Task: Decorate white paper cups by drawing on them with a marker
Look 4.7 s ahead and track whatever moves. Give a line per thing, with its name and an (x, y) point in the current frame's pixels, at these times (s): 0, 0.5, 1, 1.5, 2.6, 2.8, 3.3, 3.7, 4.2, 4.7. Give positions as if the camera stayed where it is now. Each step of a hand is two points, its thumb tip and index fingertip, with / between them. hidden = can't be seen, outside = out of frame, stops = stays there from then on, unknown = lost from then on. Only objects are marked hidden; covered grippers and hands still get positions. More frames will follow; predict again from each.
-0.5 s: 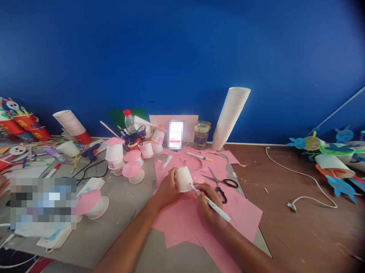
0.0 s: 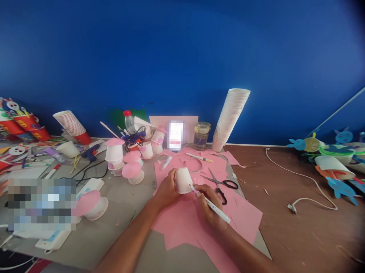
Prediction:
white marker pen: (213, 206) (212, 205) (213, 205) (213, 205) (214, 206) (214, 204) (214, 192) (209, 179) stops
right hand: (199, 192)/(195, 189) (199, 192)/(195, 189) (199, 192)/(195, 190) (199, 192)/(195, 190) (201, 194)/(196, 194) (201, 194)/(196, 194) (197, 188)/(197, 183) (199, 185)/(197, 189) (197, 185)/(197, 191) (196, 186)/(193, 187)

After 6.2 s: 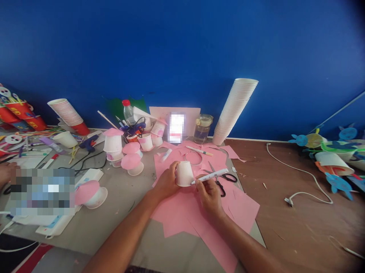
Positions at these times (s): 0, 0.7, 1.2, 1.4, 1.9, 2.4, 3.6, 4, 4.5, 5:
white marker pen: (210, 176) (209, 175) (210, 175) (211, 176) (210, 175) (221, 186) (201, 201) (217, 192) (212, 183) (215, 184)
right hand: (197, 180)/(195, 181) (197, 179)/(195, 181) (198, 179)/(196, 181) (198, 178)/(197, 180) (197, 179)/(196, 181) (206, 176)/(204, 173) (199, 184)/(189, 179) (202, 181)/(197, 176) (198, 181)/(197, 184) (201, 180)/(199, 183)

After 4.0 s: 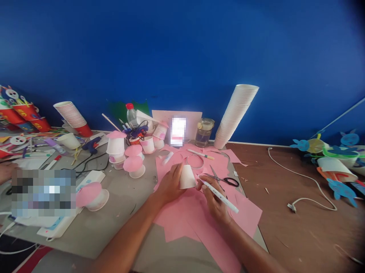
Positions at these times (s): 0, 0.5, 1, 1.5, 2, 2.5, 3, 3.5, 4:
white marker pen: (218, 195) (214, 186) stops
right hand: (204, 184)/(198, 179) (200, 184)/(198, 186) stops

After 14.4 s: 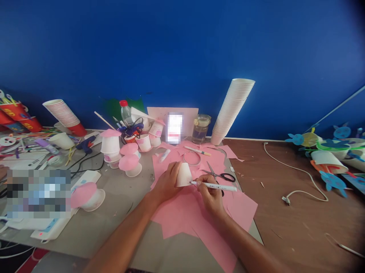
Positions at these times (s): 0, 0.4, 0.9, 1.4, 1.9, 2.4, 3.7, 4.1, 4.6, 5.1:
white marker pen: (213, 186) (214, 186) (215, 184) (214, 183) (213, 184) (218, 182) (201, 192) stops
right hand: (199, 181)/(199, 185) (199, 181)/(199, 186) (201, 179)/(200, 184) (200, 178)/(199, 184) (199, 178)/(199, 184) (205, 174)/(199, 176) (194, 183)/(189, 174) stops

